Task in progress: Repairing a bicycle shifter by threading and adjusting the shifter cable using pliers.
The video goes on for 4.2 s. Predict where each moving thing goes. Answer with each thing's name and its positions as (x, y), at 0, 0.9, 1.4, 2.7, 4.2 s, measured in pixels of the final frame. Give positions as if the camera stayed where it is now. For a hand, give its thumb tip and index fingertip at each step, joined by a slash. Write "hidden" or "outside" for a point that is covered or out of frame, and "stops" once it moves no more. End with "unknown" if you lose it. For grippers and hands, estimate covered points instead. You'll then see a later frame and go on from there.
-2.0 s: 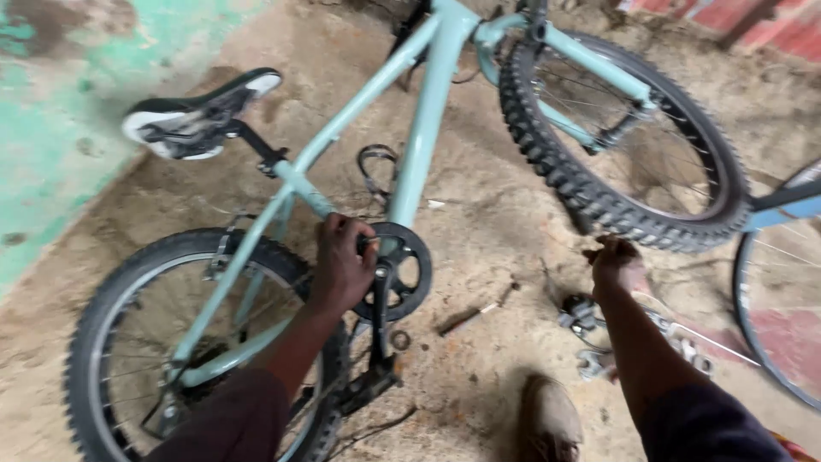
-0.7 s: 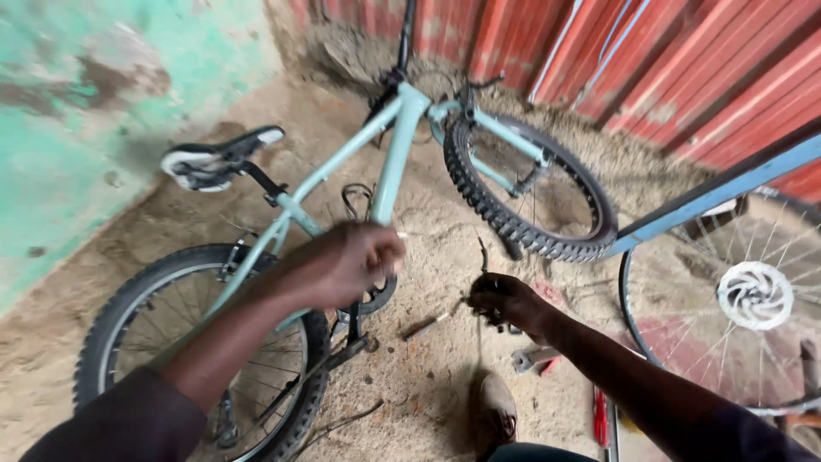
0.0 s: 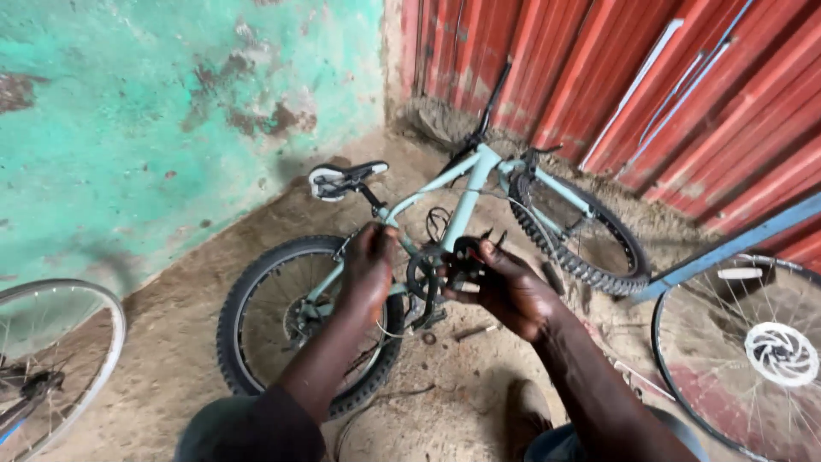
black gear shifter: (464, 263) (438, 293) hidden (364, 323) (415, 332)
thin shifter cable: (494, 195) (431, 174) (432, 189) (430, 207) (390, 284)
left hand: (390, 230)/(399, 243) (381, 199)/(398, 196) (357, 206)/(378, 205) (316, 188)/(330, 213) (368, 206)/(385, 220)
right hand: (479, 239)/(456, 240) (432, 293)/(444, 292) (506, 232)/(500, 227) (507, 237)/(495, 251) (404, 295)/(408, 324)

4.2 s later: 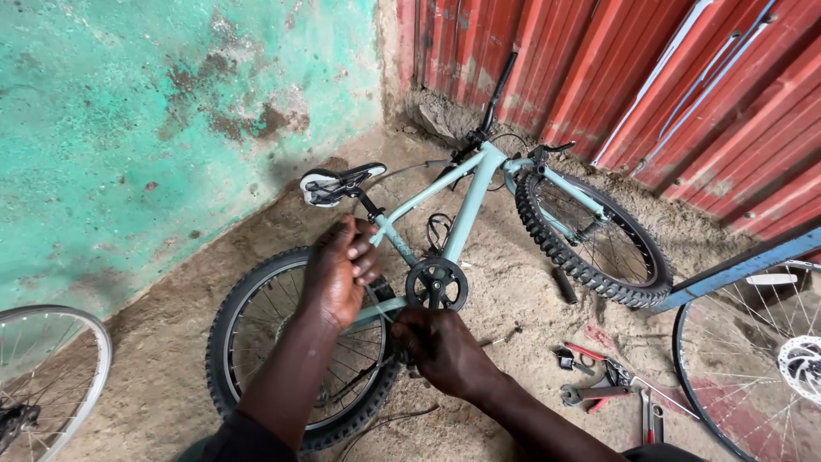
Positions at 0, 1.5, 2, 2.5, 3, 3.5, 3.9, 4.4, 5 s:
black gear shifter: (408, 359) (444, 346) stops
thin shifter cable: (378, 305) (434, 296) (417, 270) (468, 262) (485, 255) (483, 257) (487, 254) (484, 262) (468, 269)
left hand: (348, 219)/(368, 235) (403, 224)/(432, 239) (266, 204)/(271, 219) (424, 227)/(419, 192) (436, 254)/(430, 255) (452, 264)/(450, 268) (459, 261)/(468, 264) (467, 270)/(468, 281) (460, 276)/(462, 286)
right hand: (393, 323)/(399, 355) (456, 326)/(446, 325) (509, 270)/(509, 280) (501, 255)/(496, 252) (525, 257)/(520, 255) (503, 259)/(502, 261) (510, 252)/(504, 256) (504, 254)/(503, 264) (476, 269)/(475, 281)

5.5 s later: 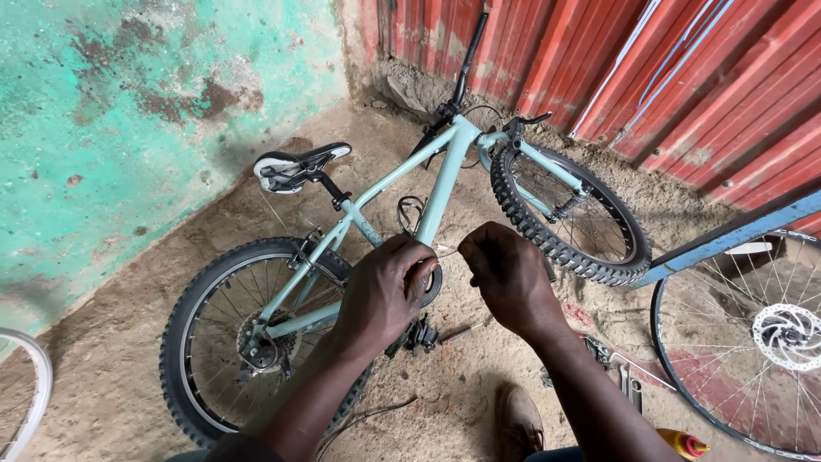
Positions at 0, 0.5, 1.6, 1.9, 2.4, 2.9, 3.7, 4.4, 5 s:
thin shifter cable: (446, 253) (467, 240) (551, 330) (557, 329) (550, 338) (496, 279) (320, 239) (359, 251) (380, 265)
red-handled cable pliers: (594, 349) (594, 349) (594, 349) (594, 349) (596, 361) (623, 289) (408, 226) (397, 247) (430, 261)
flat wrench with brown handle: hidden hidden (592, 357) (653, 347) (622, 391) stops
left hand: (426, 260)/(427, 264) (441, 250)/(450, 253) (550, 335)/(544, 333) (558, 334)/(554, 337) (549, 338)/(550, 346) (487, 274)/(495, 278) (301, 240)/(319, 229) (347, 253)/(358, 242) (375, 270)/(374, 264)
right hand: (466, 249)/(463, 253) (486, 227)/(483, 228) (598, 365)/(599, 380) (628, 370)/(630, 378) (587, 386)/(615, 388) (612, 302)/(618, 307) (465, 279)/(443, 257) (382, 295)/(371, 285) (400, 270)/(390, 267)

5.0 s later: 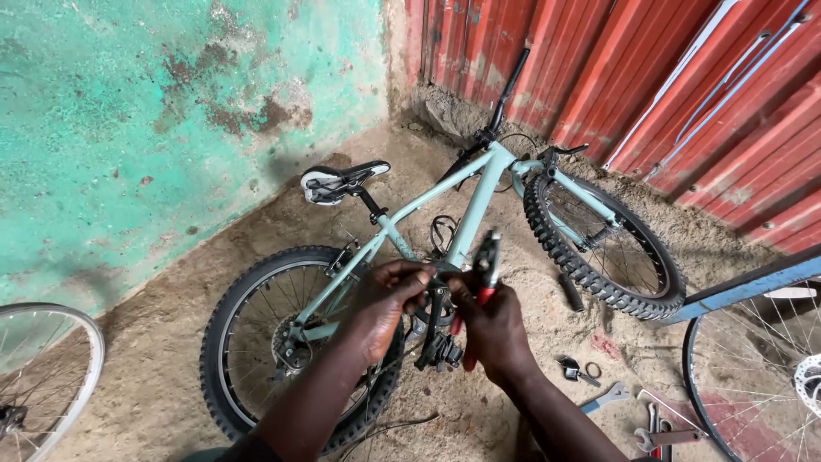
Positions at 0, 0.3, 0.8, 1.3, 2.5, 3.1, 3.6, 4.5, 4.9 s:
thin shifter cable: (436, 276) (457, 288) (457, 291) (449, 289) (428, 262) (430, 266) (430, 267) (447, 285) (447, 287)
red-handled cable pliers: (485, 276) (504, 271) (504, 266) (493, 271) (448, 289) (446, 291) (446, 291) (469, 288) (481, 282)
left hand: (431, 280)/(429, 275) (444, 295)/(449, 292) (448, 299)/(451, 300) (453, 304)/(438, 300) (418, 273)/(420, 264) (420, 273)/(425, 261) (426, 274)/(427, 269) (440, 288)/(441, 287) (437, 286)/(437, 288)
right hand: (457, 281)/(444, 279) (467, 272)/(464, 286) (467, 273)/(468, 290) (457, 282)/(459, 298) (432, 319)/(444, 322) (428, 321)/(449, 328) (428, 319)/(438, 320) (453, 284)/(455, 280) (458, 288)/(461, 276)

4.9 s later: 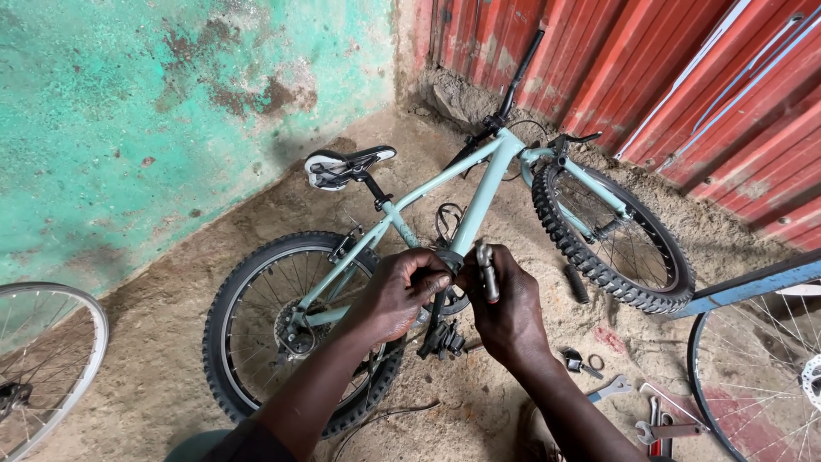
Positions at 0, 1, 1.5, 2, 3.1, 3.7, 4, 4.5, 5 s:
red-handled cable pliers: (488, 273) (499, 262) (494, 261) (481, 271) (488, 274) (481, 278) (486, 274) stops
left hand: (443, 276)/(443, 278) (442, 280)/(446, 285) (441, 280)/(443, 286) (440, 295)/(440, 297) (446, 268)/(444, 260) (445, 276)/(443, 261) (445, 278)/(444, 264) (442, 276)/(439, 277) (440, 276)/(447, 262)
right hand: (464, 279)/(468, 266) (462, 274)/(471, 265) (457, 278)/(465, 267) (453, 286)/(460, 275) (447, 292)/(446, 282) (448, 294)/(455, 285) (447, 295)/(453, 284) (448, 298)/(445, 286) (451, 295)/(457, 281)

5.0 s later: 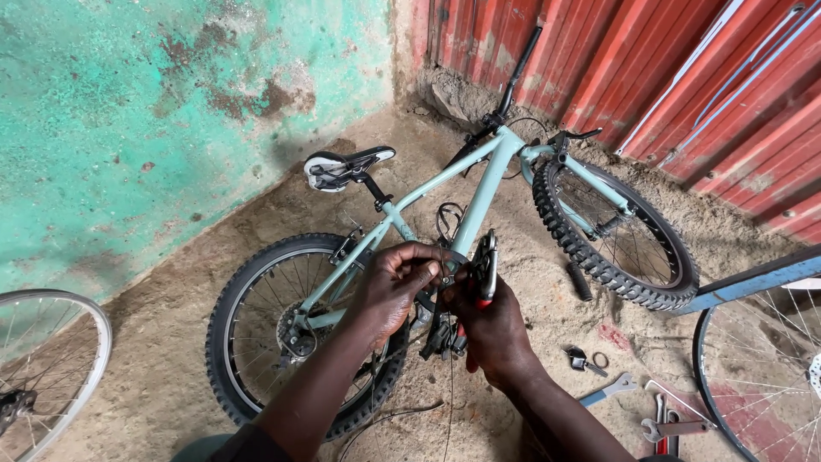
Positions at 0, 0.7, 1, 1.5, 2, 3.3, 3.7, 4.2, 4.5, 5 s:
red-handled cable pliers: (486, 271) (478, 275) (476, 275) (480, 272) (477, 274) (463, 283) (477, 276) stops
left hand: (439, 275)/(445, 262) (447, 279)/(442, 267) (446, 281)/(441, 274) (445, 278)/(442, 262) (444, 281)/(442, 266) (447, 286)/(439, 273) (442, 277)/(445, 260) (442, 284)/(442, 270) (442, 281)/(442, 271) (439, 266)/(434, 274)

